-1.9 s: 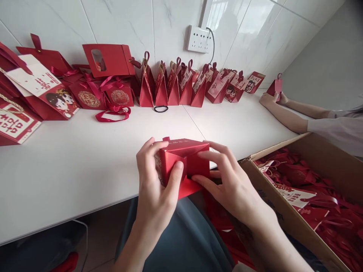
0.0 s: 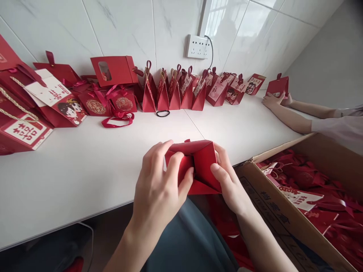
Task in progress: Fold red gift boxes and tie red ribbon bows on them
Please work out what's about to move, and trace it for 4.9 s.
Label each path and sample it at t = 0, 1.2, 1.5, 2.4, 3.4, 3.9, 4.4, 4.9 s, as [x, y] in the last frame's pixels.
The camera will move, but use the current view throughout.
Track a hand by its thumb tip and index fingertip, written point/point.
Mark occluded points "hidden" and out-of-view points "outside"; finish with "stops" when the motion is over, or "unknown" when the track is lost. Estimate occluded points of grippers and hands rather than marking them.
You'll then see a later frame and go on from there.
red gift box with ribbon bow: [193, 167] [194, 174] [194, 172] [182, 170] [146, 122] [142, 121] [155, 120] [146, 116]
left hand: [186, 169]/[185, 156] [178, 168]/[182, 168] [179, 164]/[184, 165] [174, 182]/[161, 143] unknown
right hand: [210, 161]/[204, 143] [204, 165]/[196, 151] [207, 163]/[198, 149] [237, 167]/[218, 128] [164, 126]/[156, 112] [158, 108]/[148, 102] [162, 121]/[169, 95] [155, 134]/[165, 97]

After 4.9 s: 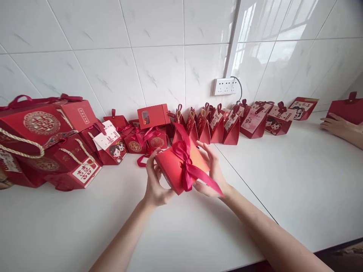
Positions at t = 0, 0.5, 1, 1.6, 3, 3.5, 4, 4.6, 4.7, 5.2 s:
left hand: [184, 189]/[159, 152] [163, 168]/[166, 164] [171, 163]/[168, 173] [185, 179]/[182, 189] [171, 163]/[168, 170] [169, 165]/[162, 163] [168, 165]/[164, 153] [169, 164]/[165, 154] [174, 165]/[165, 155] [180, 168]/[165, 157]
right hand: [191, 187]/[203, 144] [196, 154]/[184, 158] [193, 160]/[197, 147] [194, 160]/[194, 149] [192, 158]/[199, 165] [181, 187]/[196, 197] [169, 187]/[174, 203] [170, 191]/[176, 202] [170, 192]/[176, 203] [171, 202]/[175, 212]

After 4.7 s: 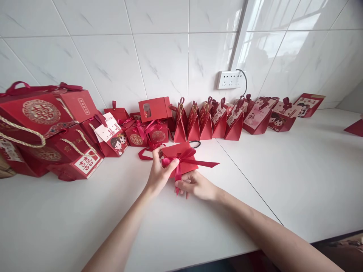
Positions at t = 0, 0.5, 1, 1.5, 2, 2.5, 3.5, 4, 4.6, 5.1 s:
red gift box with ribbon bow: [180, 159] [180, 162] [180, 161] [179, 162] [180, 162] [179, 159] [180, 157] [182, 158] [181, 158] [187, 151]
left hand: [176, 158]/[167, 148] [181, 161]/[167, 150] [181, 161]/[167, 150] [181, 162]/[167, 150] [186, 163]/[171, 149] [173, 157]/[163, 155] [170, 155]/[166, 163] [171, 157]/[166, 165] [179, 161]/[167, 147] [172, 170]/[173, 156]
right hand: [172, 184]/[177, 195] [172, 194]/[176, 203] [170, 201]/[174, 206] [205, 145]/[209, 160] [182, 156]/[198, 162] [190, 155]/[192, 162] [191, 153]/[197, 161] [188, 165]/[193, 145] [188, 175]/[190, 139] [190, 168]/[198, 139]

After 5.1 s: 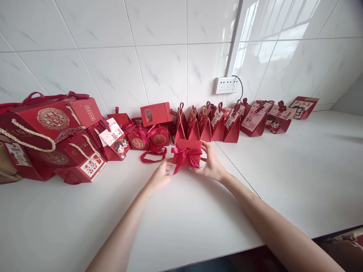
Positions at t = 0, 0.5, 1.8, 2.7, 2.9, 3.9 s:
red gift box with ribbon bow: [188, 153] [183, 158] [182, 163] [182, 161] [187, 159] outside
left hand: [174, 172]/[174, 159] [177, 162]/[174, 165] [189, 177]/[189, 181] [156, 152]/[155, 156] [160, 156]/[158, 161] unknown
right hand: [191, 169]/[198, 142] [188, 174]/[193, 144] [183, 186]/[198, 145] [184, 173]/[191, 146] [203, 151]/[187, 156] unknown

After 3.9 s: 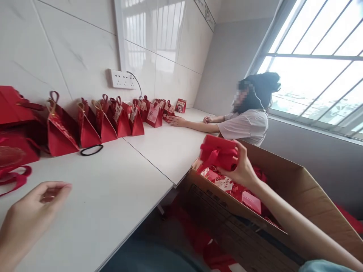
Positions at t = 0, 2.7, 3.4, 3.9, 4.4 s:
red gift box with rope handles and bow: hidden hidden hidden outside [26, 147]
right hand: [218, 167]/[230, 141] [85, 187]/[101, 188] [53, 200]/[64, 211] [93, 150]/[92, 149] [50, 189]/[53, 177]

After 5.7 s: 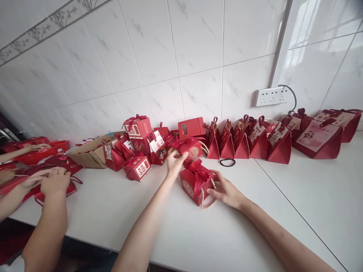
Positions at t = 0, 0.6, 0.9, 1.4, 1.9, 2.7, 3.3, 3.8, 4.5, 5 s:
red gift box with rope handles and bow: [188, 150] [161, 165] [214, 166] [202, 202] [207, 198] [219, 191] [216, 190] [216, 191] [216, 195] [216, 197]
red gift box with rope handles and bow: [196, 184] [169, 176] [158, 173] stops
left hand: [185, 150]/[183, 153] [159, 176]/[141, 177] [211, 177]/[191, 154] [193, 163]/[191, 161] unknown
right hand: [208, 190]/[207, 172] [181, 191]/[179, 185] [235, 162]/[216, 171] [251, 162]/[240, 182] [225, 197]/[225, 168] [231, 174]/[240, 185] [255, 169]/[265, 177] [295, 153]/[300, 172] [219, 187]/[219, 190] [222, 181]/[221, 188]

